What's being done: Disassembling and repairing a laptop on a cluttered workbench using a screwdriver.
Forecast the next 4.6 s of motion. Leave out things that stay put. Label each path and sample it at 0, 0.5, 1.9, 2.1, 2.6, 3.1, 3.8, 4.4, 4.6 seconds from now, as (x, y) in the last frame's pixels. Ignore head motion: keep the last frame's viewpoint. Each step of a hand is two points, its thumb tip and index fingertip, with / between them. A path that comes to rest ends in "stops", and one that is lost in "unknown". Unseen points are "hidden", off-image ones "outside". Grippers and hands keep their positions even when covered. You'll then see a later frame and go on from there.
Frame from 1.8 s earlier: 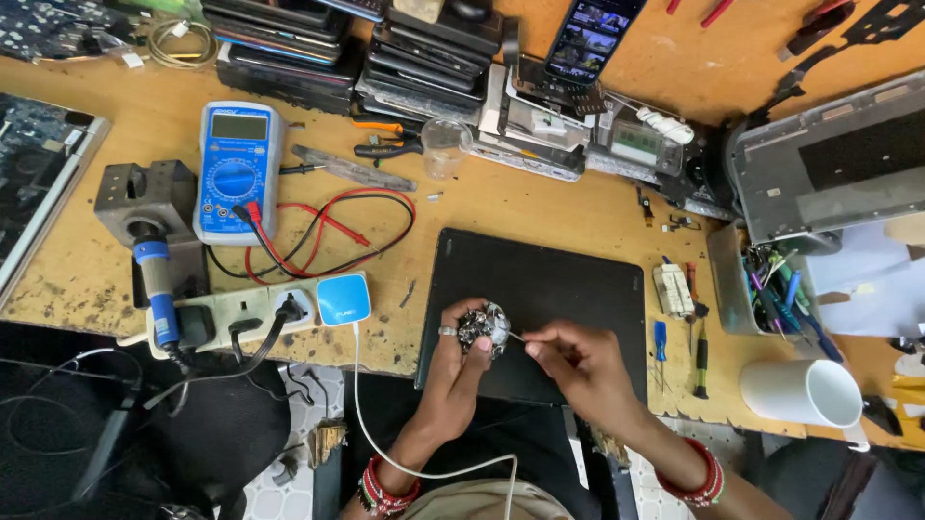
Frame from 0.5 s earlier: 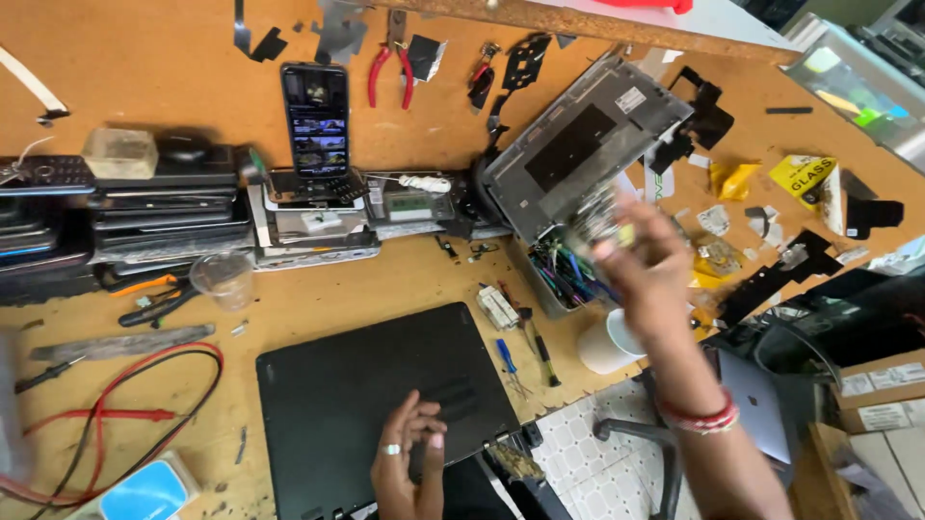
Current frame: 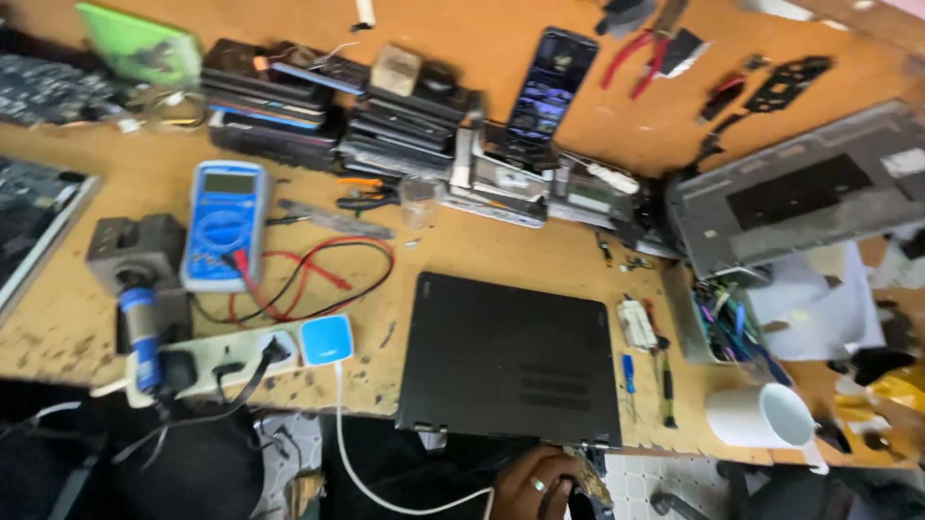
red and yellow screwdriver: hidden hidden (415, 389) (394, 399) hidden hidden hidden hidden (381, 399)
left hand: (565, 477)/(571, 466) (503, 471)/(503, 452) (406, 416)/(390, 390) (401, 419)/(384, 391) (400, 424)/(379, 394) (413, 437)/(376, 403) (408, 439)/(373, 402) (408, 452)/(370, 413) (401, 447)/(367, 410)

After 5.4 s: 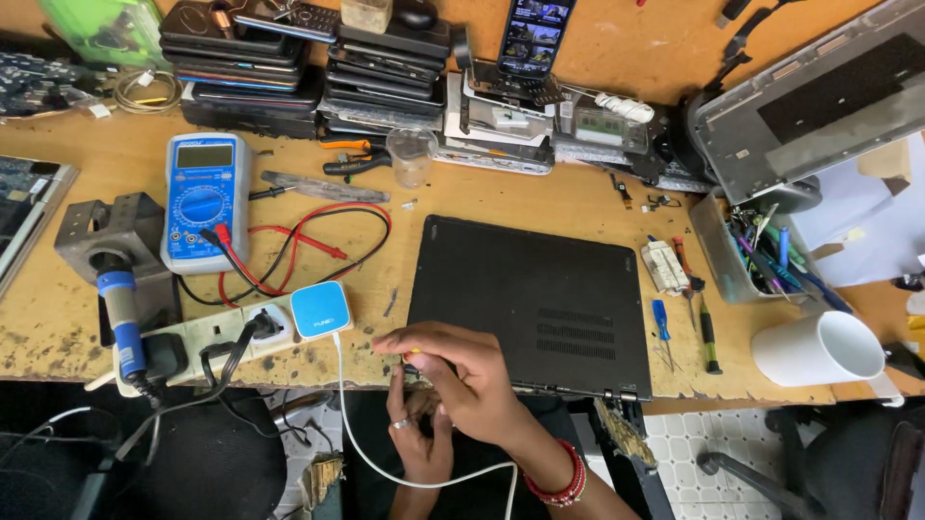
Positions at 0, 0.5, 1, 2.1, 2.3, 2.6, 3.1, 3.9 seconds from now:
red and yellow screwdriver: (412, 355) (416, 351) (420, 347) (424, 359) (424, 360) (417, 359) (423, 353) (432, 366)
left hand: (440, 406)/(400, 370) (442, 402)/(403, 367) (442, 400)/(404, 367) (443, 397)/(410, 365) (442, 395)/(409, 361) (441, 391)/(409, 357) (436, 389)/(405, 355) (422, 376)/(411, 349)
right hand: (414, 357)/(391, 350) (415, 365)/(393, 360) (416, 359)/(406, 342) (439, 378)/(411, 366) (437, 361)/(451, 351) (422, 365)/(421, 347) (438, 361)/(426, 353) (447, 374)/(433, 368)

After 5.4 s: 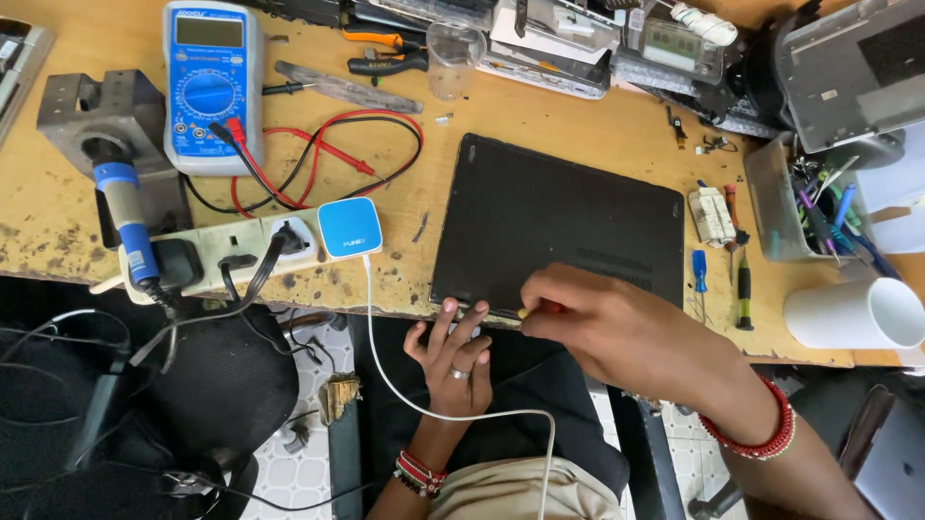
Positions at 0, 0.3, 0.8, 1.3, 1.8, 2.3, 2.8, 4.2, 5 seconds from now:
red and yellow screwdriver: (529, 311) (531, 306) (522, 307) (515, 309) (521, 309) (525, 307) (529, 306) (530, 291) (524, 269)
left hand: (481, 344)/(489, 342) (481, 344)/(489, 342) (481, 347)/(488, 345) (484, 347)/(488, 346) (481, 347)/(487, 344) (487, 344)/(493, 332) (490, 342)/(494, 326) (481, 324)/(481, 307) (479, 285)/(476, 273)
right hand: (565, 341)/(538, 334) (563, 338)/(536, 327) (525, 320)/(546, 319) (524, 323)/(529, 297) (538, 316)/(562, 312) (536, 329)/(543, 322) (541, 328)/(526, 314) (534, 321)/(525, 285) (531, 284)/(525, 275)

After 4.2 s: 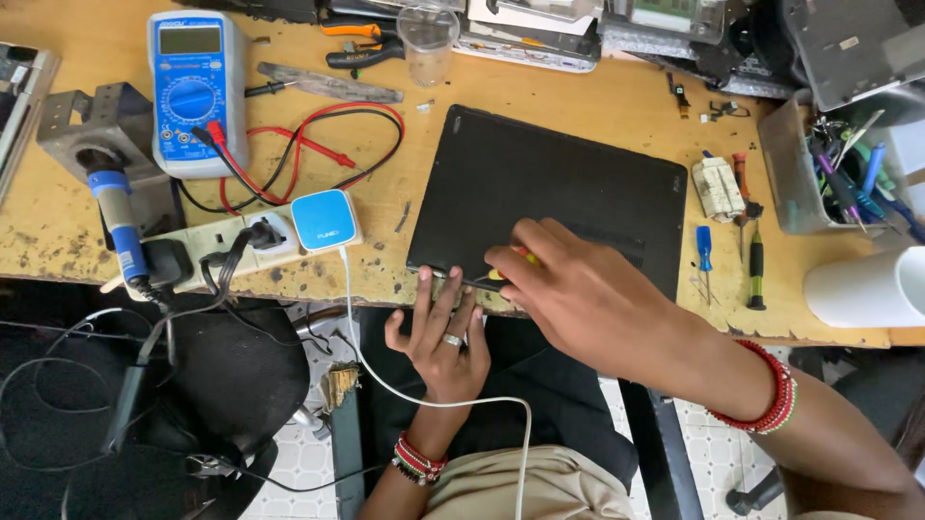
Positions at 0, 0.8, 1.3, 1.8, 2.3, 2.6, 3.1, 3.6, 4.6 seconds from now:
red and yellow screwdriver: (506, 269) (500, 247) (507, 245) (616, 280) (646, 302) (644, 301) (637, 302) (621, 305) (646, 304)
left hand: (472, 305)/(472, 288) (465, 266)/(461, 254) (473, 263)/(466, 252) (463, 266)/(467, 267) (574, 329)/(573, 327) (572, 329)/(573, 329) (571, 329)/(572, 327) (569, 331)/(571, 327) (582, 309)/(583, 304)
right hand: (511, 298)/(500, 262) (508, 262)/(501, 253) (513, 266)/(493, 257) (616, 290)/(615, 279) (651, 318)/(645, 304) (641, 321)/(642, 306) (635, 320)/(634, 298) (651, 341)/(634, 325) (646, 333)/(631, 316)

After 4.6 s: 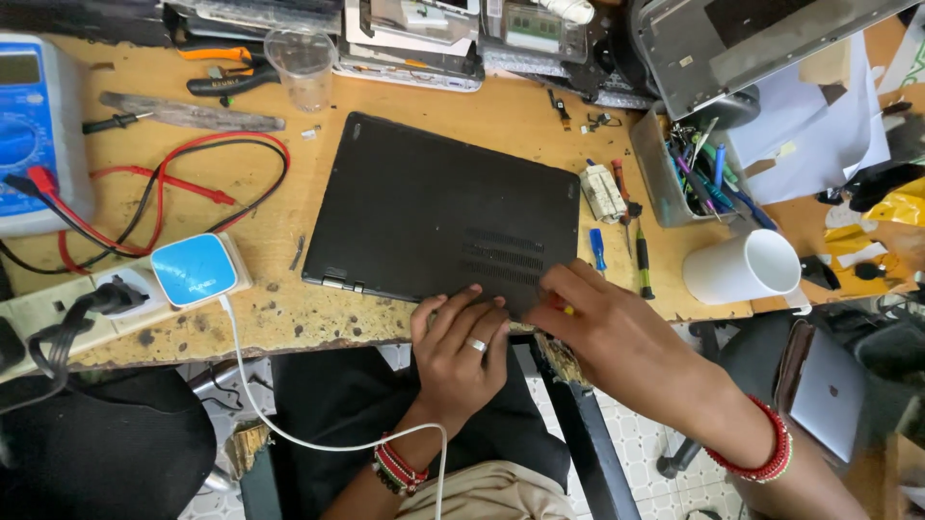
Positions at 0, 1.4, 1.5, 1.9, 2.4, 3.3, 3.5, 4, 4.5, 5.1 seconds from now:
red and yellow screwdriver: (556, 308) (567, 303) (568, 302) (566, 310) (569, 305) (560, 304) (558, 306) (610, 319) (622, 327) (605, 332)
right hand: (561, 336)/(544, 322) (593, 335)/(557, 313) (595, 333)/(561, 312) (594, 340)/(557, 318) (595, 335)/(562, 313) (593, 330)/(559, 308) (581, 333)/(556, 313) (617, 333)/(602, 319) (633, 339)/(617, 324) (623, 352)/(623, 342)

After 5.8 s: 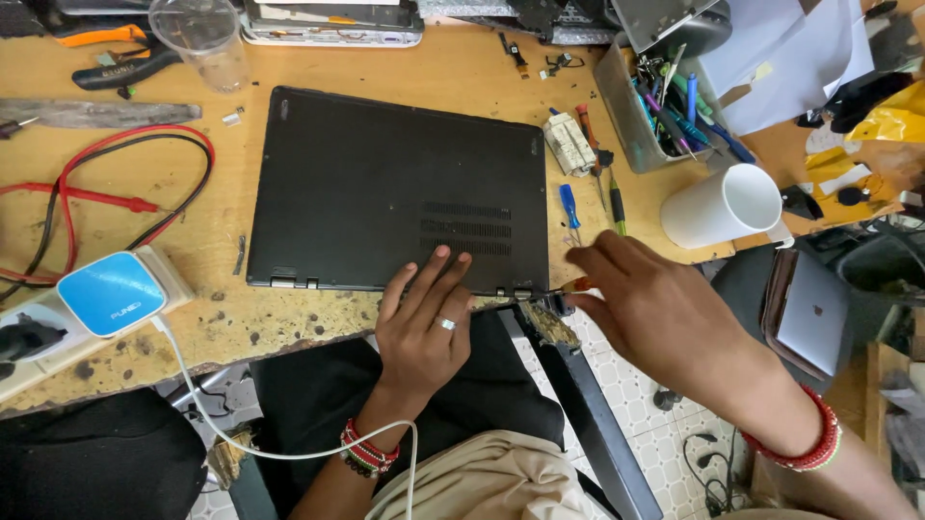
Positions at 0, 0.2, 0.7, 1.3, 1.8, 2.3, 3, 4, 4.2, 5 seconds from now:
red and yellow screwdriver: (578, 285) (572, 289) (583, 282) (580, 288) (577, 291) (582, 286) (580, 272) (599, 200) (599, 178) (601, 178)
left hand: (467, 293)/(465, 297) (467, 293)/(465, 297) (466, 293)/(465, 297) (466, 292)/(465, 296) (465, 292)/(465, 296) (467, 291)/(466, 295) (473, 290)/(472, 285) (475, 294)/(478, 290) stops
right hand: (579, 308)/(574, 286) (589, 297)/(598, 285) (587, 306)/(567, 290) (594, 289)/(600, 277) (596, 303)/(598, 294) (590, 301)/(574, 284) (584, 287)/(576, 271) (601, 207)/(593, 197) (602, 180)/(596, 175) (591, 181)/(603, 186)

